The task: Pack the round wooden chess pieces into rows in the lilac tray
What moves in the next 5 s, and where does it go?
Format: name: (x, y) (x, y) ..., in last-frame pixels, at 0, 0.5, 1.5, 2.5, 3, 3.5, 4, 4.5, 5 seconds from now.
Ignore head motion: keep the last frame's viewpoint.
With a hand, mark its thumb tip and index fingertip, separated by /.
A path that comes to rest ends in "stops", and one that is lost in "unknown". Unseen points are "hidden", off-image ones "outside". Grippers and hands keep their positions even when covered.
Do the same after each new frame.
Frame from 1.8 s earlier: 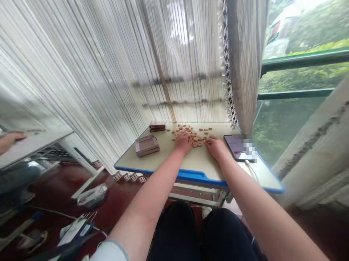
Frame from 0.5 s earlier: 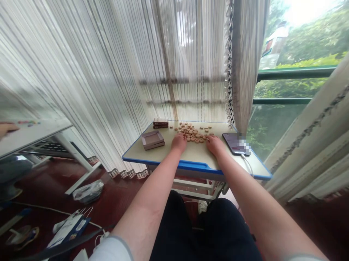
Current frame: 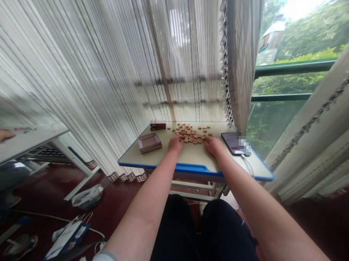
lilac square tray: (149, 141) (149, 141) (149, 141) (149, 141) (148, 143) (156, 134) (194, 153) stops
left hand: (180, 140)/(183, 137) (183, 140)/(185, 138) (187, 139)/(182, 131) (152, 133)/(150, 127) (143, 140)/(136, 139) (148, 134)/(144, 129) (187, 147)/(184, 144) (185, 130)/(188, 128) (186, 134)/(188, 136)
right hand: (206, 141)/(204, 139) (207, 141)/(205, 139) (208, 141)/(206, 140) (181, 139)/(178, 136) (157, 139)/(163, 134) (164, 136)/(167, 131) (204, 154)/(204, 148) (204, 129)/(201, 126) (199, 137)/(198, 138)

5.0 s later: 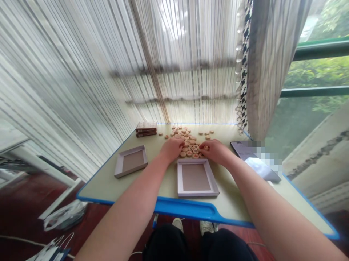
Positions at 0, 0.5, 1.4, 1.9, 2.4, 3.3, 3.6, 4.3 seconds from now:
left hand: (182, 144)/(185, 146) (180, 148)/(184, 146) (178, 145)/(181, 147) (184, 146)/(182, 147) (182, 143)/(180, 147) (177, 147)/(179, 147) (171, 142)/(174, 142) (173, 143)/(172, 145)

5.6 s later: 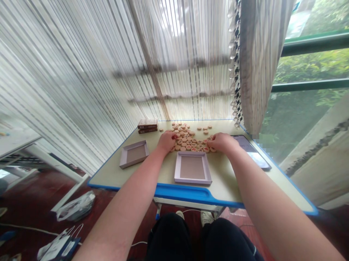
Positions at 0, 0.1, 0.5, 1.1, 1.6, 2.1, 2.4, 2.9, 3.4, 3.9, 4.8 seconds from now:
left hand: (175, 138)/(178, 137) (174, 139)/(178, 138) (181, 142)/(182, 143) (186, 144)/(184, 143) (182, 141)/(184, 141) (180, 140)/(185, 140) (180, 139)/(186, 139) (183, 141)/(184, 139) (184, 142)/(185, 141) (181, 141)/(186, 140) (177, 138)/(181, 135)
right hand: (207, 142)/(212, 142) (207, 144)/(212, 144) (209, 144)/(212, 145) (219, 140)/(214, 136) (214, 138)/(213, 138) (215, 138)/(214, 135) (214, 139)/(211, 136) (189, 141)/(187, 139) (191, 141)/(190, 142) (190, 140)/(191, 144) (184, 152)/(181, 153)

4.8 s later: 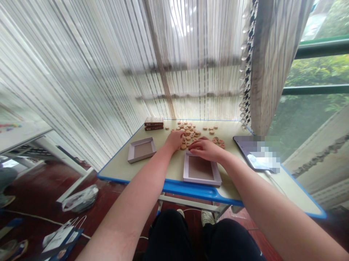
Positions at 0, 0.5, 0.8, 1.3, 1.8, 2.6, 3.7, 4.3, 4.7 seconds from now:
left hand: (183, 137)/(187, 135) (183, 137)/(185, 138) (184, 136)/(183, 136) (182, 137)/(182, 137) (182, 139)/(180, 138) (177, 137)/(178, 137) (185, 136)/(185, 133) (194, 137)/(192, 134) (198, 141)/(197, 138)
right hand: (191, 151)/(188, 151) (190, 155)/(186, 152) (189, 153)/(186, 153) (190, 156)/(186, 150) (190, 152)/(188, 151) (191, 151)/(189, 149) (208, 151)/(206, 151) (205, 148)/(203, 146) (198, 142)/(197, 136)

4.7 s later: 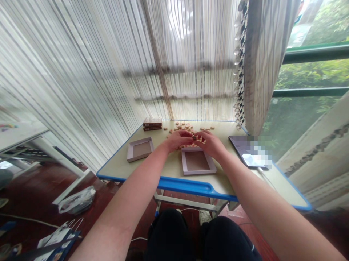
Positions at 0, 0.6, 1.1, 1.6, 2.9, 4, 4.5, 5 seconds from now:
round wooden chess piece: (195, 137) (201, 150) (197, 153) stops
left hand: (195, 140)/(194, 137) (187, 149)/(189, 148) (190, 149)/(191, 147) (189, 149)/(191, 149) (187, 139)/(184, 143) (171, 130)/(174, 131) (179, 144)/(181, 144) (181, 143)/(181, 142)
right hand: (195, 141)/(194, 135) (202, 153)/(202, 150) (198, 156)/(197, 154) (199, 153)/(199, 151) (212, 137)/(212, 136) (212, 136)/(212, 135) (213, 138)/(213, 135) (199, 151)/(195, 147)

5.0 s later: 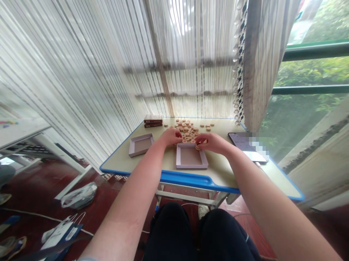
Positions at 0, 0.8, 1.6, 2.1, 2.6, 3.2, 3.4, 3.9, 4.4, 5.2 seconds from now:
left hand: (181, 139)/(182, 138) (181, 140)/(181, 138) (171, 133)/(173, 131) (175, 136)/(174, 136) (174, 132)/(175, 133) (176, 137)/(177, 136) (175, 136)/(177, 136) unknown
right hand: (199, 146)/(195, 142) (200, 142)/(198, 142) (201, 139)/(199, 138) stops

